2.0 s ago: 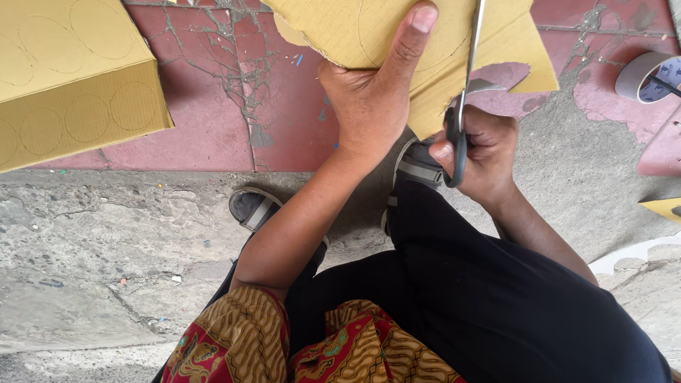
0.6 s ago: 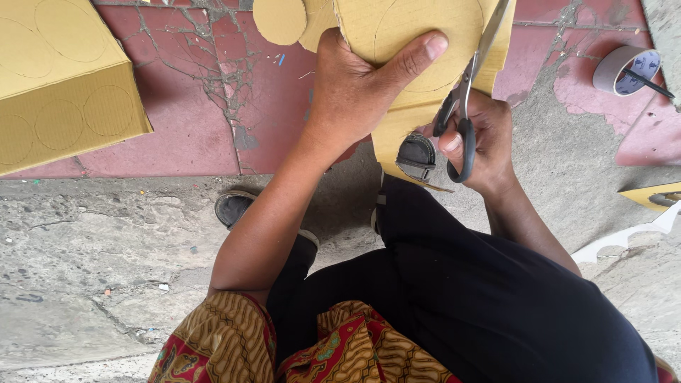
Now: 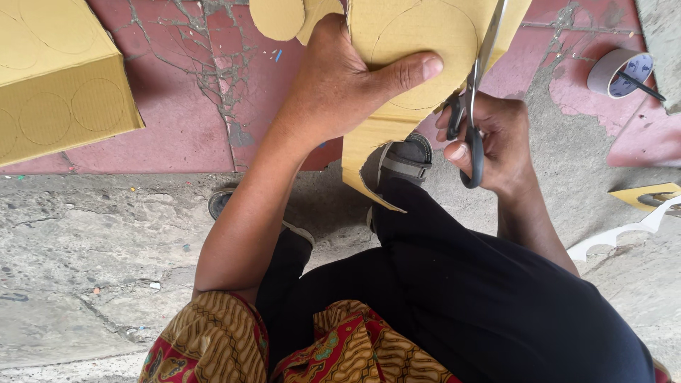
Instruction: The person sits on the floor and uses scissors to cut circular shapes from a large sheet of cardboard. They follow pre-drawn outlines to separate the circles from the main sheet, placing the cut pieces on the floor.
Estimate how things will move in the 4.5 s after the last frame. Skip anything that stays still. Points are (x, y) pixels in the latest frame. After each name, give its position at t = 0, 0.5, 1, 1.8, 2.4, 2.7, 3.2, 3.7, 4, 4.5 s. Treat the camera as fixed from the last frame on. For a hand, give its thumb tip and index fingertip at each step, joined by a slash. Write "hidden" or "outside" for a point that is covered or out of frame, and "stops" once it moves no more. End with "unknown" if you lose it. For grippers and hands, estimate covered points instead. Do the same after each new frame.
black-handled scissors: (470, 101) (474, 104) (471, 115) (501, 96) (470, 104) (472, 102) (452, 104) (469, 97) (464, 91) (464, 84)
cardboard sheet with drawn circles: (426, 53) (428, 56) (439, 56) (473, 50) (455, 37) (460, 33) (443, 28) (476, 35) (492, 37) (468, 19)
left hand: (435, 66)/(426, 39) (440, 71)/(429, 40) (436, 90)/(421, 34) (443, 86)/(409, 67) (437, 58)/(427, 53) (435, 59)/(422, 46) (441, 48)/(430, 34) (443, 52)/(433, 33) (440, 36)/(433, 26) (431, 33)/(417, 24)
right hand: (443, 152)/(445, 128) (464, 163)/(451, 134) (448, 163)/(445, 138) (470, 144)/(469, 140) (452, 160)/(438, 144) (459, 157)/(445, 143) (438, 157)/(440, 154) (466, 147)/(440, 140) (446, 133)/(441, 135) (498, 113)/(448, 143)

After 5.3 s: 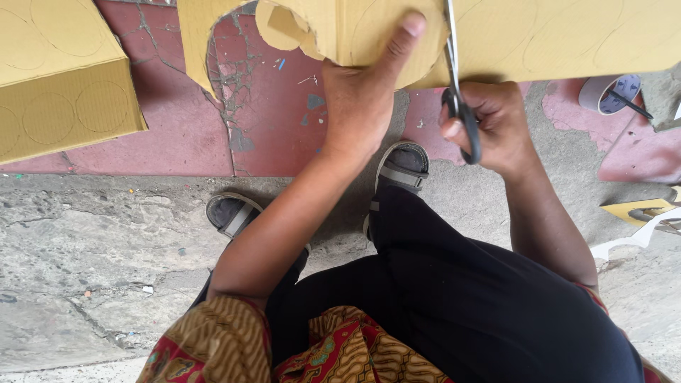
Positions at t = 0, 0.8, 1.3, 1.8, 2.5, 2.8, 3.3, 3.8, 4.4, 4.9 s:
black-handled scissors: (455, 90) (460, 96) (453, 96) (468, 104) (473, 111) (472, 115) (499, 115) (490, 120) (505, 126) (513, 126)
cardboard sheet with drawn circles: (500, 37) (529, 65) (518, 81) (352, 11) stops
round cardboard cutout: hidden (402, 45) (411, 46) (425, 44) (429, 54) (423, 46) (440, 45) (436, 52) (458, 58) (477, 74)
left hand: (421, 31)/(413, 16) (431, 41)/(420, 17) (432, 19)/(426, 20) (455, 48)/(448, 38) (469, 52)/(460, 27) (461, 53)/(462, 52) (480, 68)/(476, 57) (479, 66)/(473, 48) (519, 88)/(507, 64) (565, 110)/(531, 80)
right hand: (443, 130)/(449, 130) (438, 143)/(445, 133) (428, 137)/(438, 130) (447, 157)/(441, 130) (439, 157)/(451, 138) (444, 163)/(450, 141) (465, 177)/(475, 150) (458, 191)/(460, 153) (460, 198)/(463, 156) (459, 197)/(475, 156)

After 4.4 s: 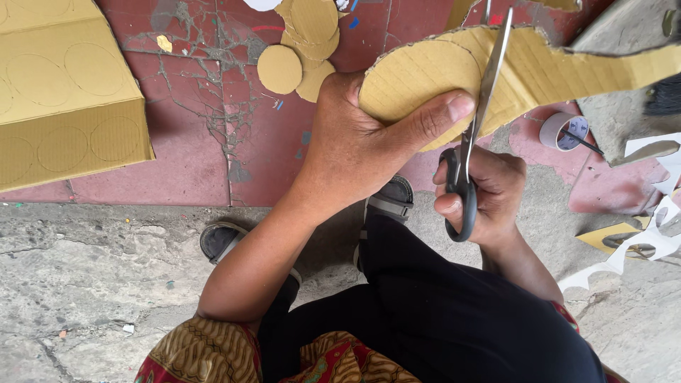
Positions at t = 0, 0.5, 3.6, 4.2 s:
black-handled scissors: (467, 149) (474, 149) (548, 137) (505, 112)
cardboard sheet with drawn circles: (463, 11) (463, 11) hidden (444, 105)
left hand: (464, 109)/(458, 96) (489, 118)/(470, 102) unknown
right hand: (434, 208)/(437, 178) (434, 208)/(448, 177) (508, 136)/(510, 132) (466, 109)/(497, 100)

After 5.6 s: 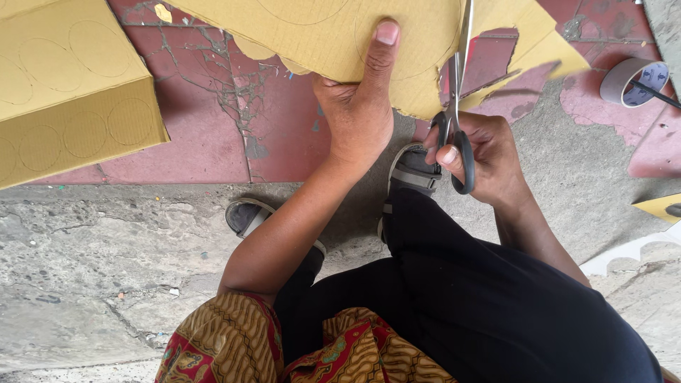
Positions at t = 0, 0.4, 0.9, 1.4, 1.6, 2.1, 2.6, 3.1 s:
black-handled scissors: (454, 112) (460, 113) (464, 116) (479, 110) (480, 109) (482, 110) (486, 115) (488, 121)
cardboard sheet with drawn circles: (372, 37) (395, 39) (411, 45) (426, 45) (427, 48) (421, 54) (421, 59) (427, 67)
left hand: (388, 38)/(386, 30) (434, 59)/(434, 55) (442, 73)/(440, 63) (446, 80)/(445, 69) (445, 84)/(446, 74) (443, 88)/(442, 72) (433, 96)/(433, 64) (427, 115)/(431, 81)
right hand: (438, 154)/(434, 150) (437, 152)/(443, 152) (441, 154)/(442, 147) (456, 153)/(447, 135) (465, 157)/(451, 135) (488, 157)/(470, 160) (465, 159)/(462, 148) (465, 169)/(474, 159)

